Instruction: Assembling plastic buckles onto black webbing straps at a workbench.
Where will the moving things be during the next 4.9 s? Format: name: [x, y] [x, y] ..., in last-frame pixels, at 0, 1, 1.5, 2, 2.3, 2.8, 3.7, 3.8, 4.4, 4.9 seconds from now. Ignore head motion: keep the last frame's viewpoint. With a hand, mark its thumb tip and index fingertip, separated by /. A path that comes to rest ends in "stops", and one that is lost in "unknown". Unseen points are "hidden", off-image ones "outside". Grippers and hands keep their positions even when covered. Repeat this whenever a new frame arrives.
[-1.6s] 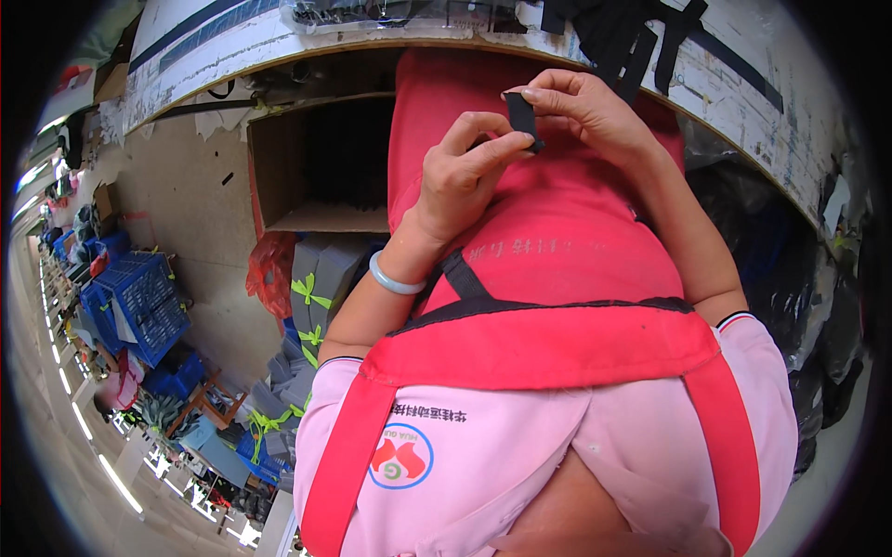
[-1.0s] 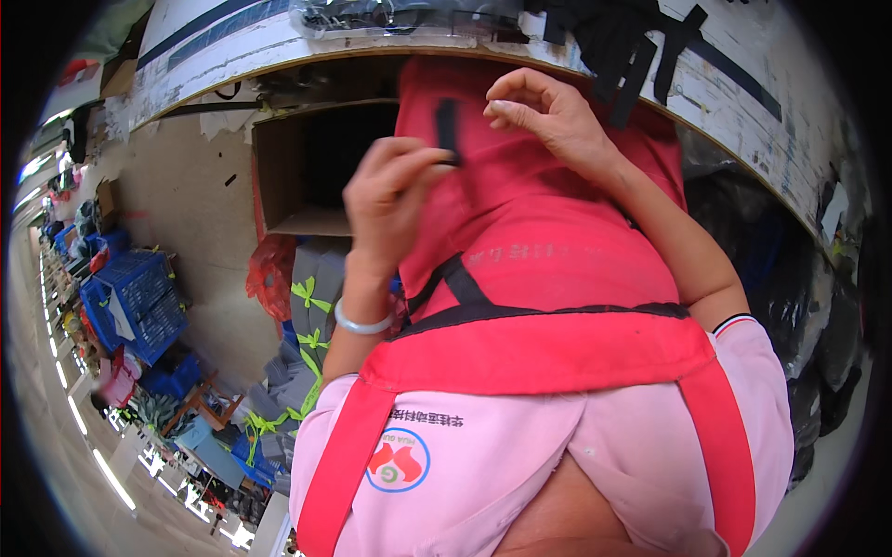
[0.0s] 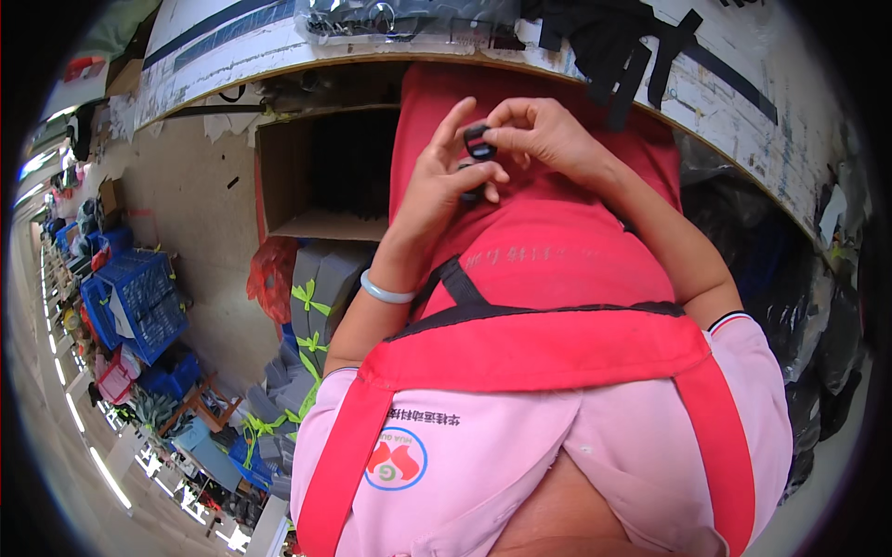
black plastic buckle: [478, 142] [525, 128] [509, 105] [507, 104] [507, 107] [511, 106] [521, 109] [527, 122] [526, 131] [515, 125]
black webbing strap: hidden hidden [567, 158] [560, 160] [559, 162] [555, 145] [540, 115] [539, 126] [535, 140] [520, 132]
black plastic buckle: [471, 192] [497, 165] hidden hidden hidden hidden hidden hidden hidden hidden
left hand: [492, 169]/[472, 106] [512, 123]/[520, 138] [510, 118]/[516, 120] [506, 122]/[505, 112] [506, 126]/[506, 116] [512, 130]/[512, 116] [508, 108]/[518, 110] [521, 123]/[529, 125] [526, 131]/[535, 118] [517, 122]/[528, 115]
right hand: [489, 138]/[487, 140] [576, 72]/[571, 57] [543, 118]/[540, 129] [538, 115]/[537, 138] [537, 117]/[538, 139] [533, 104]/[529, 122] [555, 104]/[549, 104] [544, 115]/[542, 120] [522, 126]/[526, 136] [519, 135]/[519, 129]

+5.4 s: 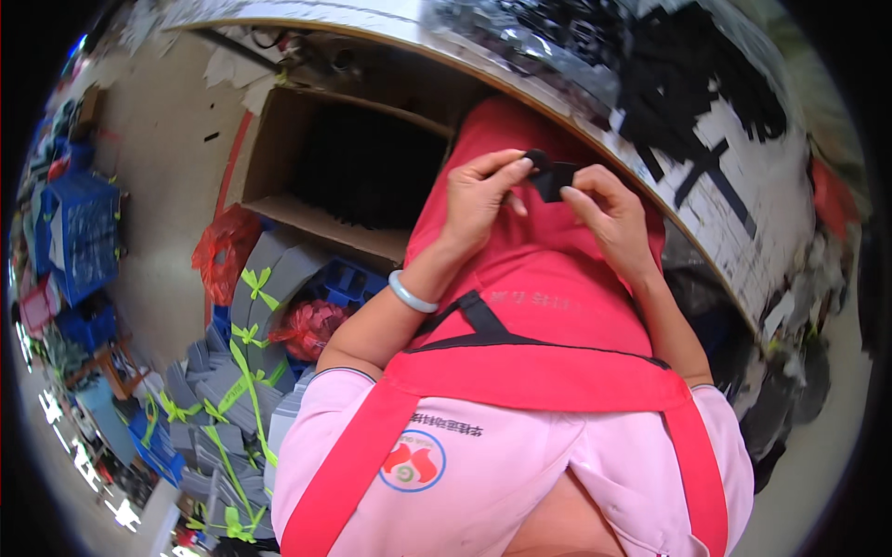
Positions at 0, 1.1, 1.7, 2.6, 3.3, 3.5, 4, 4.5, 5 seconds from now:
black plastic buckle: [535, 162] [569, 216] hidden hidden hidden hidden hidden hidden hidden
black webbing strap: [555, 181] [576, 190] hidden hidden hidden hidden hidden hidden hidden
black plastic buckle: hidden hidden [331, 188] [577, 176] [590, 169] [586, 165] [587, 169] [588, 170] [586, 162]
black webbing strap: [700, 170] [700, 170] [700, 170] [693, 179] [602, 213] [598, 205] [594, 200] [582, 203] [588, 198]
left hand: [524, 163]/[529, 155] [556, 206]/[570, 201] [326, 170]/[328, 154] [580, 180]/[577, 179] [591, 179]/[593, 176] [583, 175]/[586, 176] [580, 183]/[580, 179] [570, 165]/[575, 166] [580, 165]/[579, 159]
right hand: [569, 196]/[574, 200] [589, 180]/[582, 180] [679, 188]/[680, 177] [678, 212]/[682, 203] [620, 199]/[607, 207] [613, 187]/[600, 195] [611, 182]/[597, 186] [607, 176]/[596, 174] [607, 192]/[603, 199]

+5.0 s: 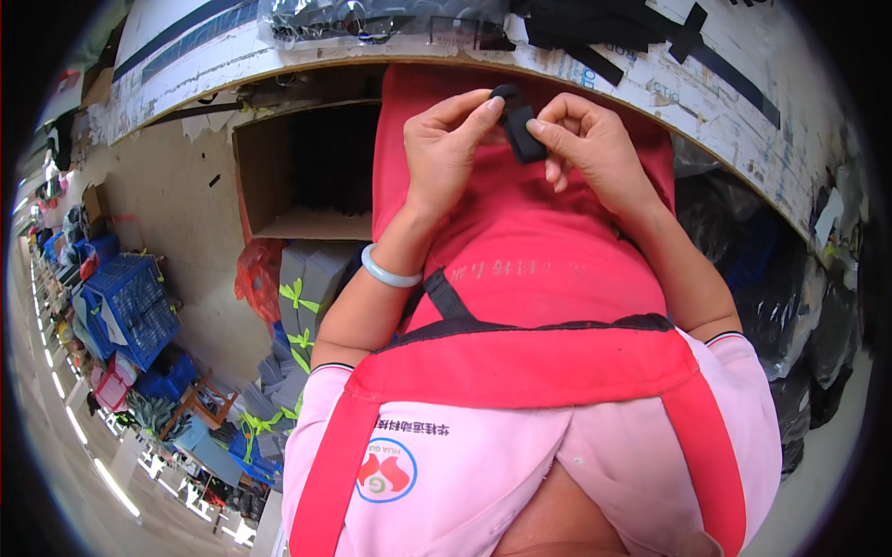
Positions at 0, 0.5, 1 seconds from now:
black plastic buckle: [505, 96] [523, 129] [488, 169]
black webbing strap: [525, 135] [514, 158] [500, 139]
left hand: [495, 104]/[499, 94] [507, 142]/[512, 128] [464, 172]/[474, 163]
right hand: [537, 123]/[539, 132] [539, 119]/[529, 126] [519, 116]/[523, 108]

